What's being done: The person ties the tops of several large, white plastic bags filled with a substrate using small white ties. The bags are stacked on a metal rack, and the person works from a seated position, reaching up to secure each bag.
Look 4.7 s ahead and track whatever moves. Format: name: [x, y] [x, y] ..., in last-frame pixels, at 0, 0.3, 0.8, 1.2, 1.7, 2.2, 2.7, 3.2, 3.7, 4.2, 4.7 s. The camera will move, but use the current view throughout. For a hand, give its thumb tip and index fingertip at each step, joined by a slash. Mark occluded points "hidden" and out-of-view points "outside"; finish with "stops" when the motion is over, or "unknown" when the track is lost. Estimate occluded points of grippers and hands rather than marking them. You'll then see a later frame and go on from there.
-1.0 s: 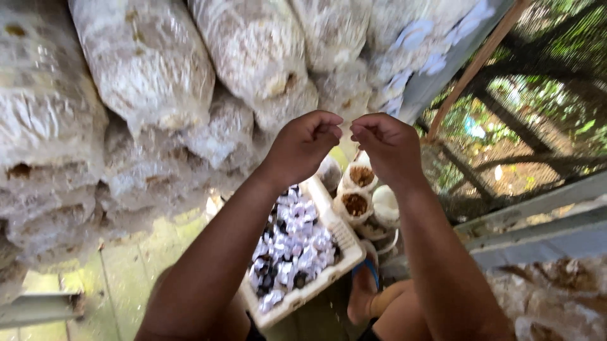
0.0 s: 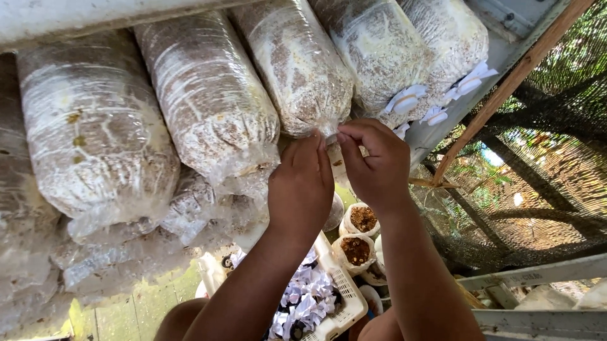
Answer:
left hand: [322, 144]/[321, 142] [325, 145]/[321, 137] [321, 152]/[323, 142] [319, 149]/[313, 141] [313, 153]/[314, 164] [313, 158]/[314, 171] [319, 156]/[316, 154] [315, 161]/[314, 168] [311, 165]/[309, 175] [324, 166]/[300, 138] [317, 140]/[330, 138]
right hand: [343, 131]/[338, 127] [350, 132]/[344, 123] [344, 134]/[342, 121] [346, 135]/[343, 132] [356, 131]/[352, 130] [346, 143]/[346, 126] [353, 139]/[343, 145] [355, 137]/[350, 143] [340, 152]/[337, 152] [334, 157]/[335, 167] [344, 137]/[343, 126]

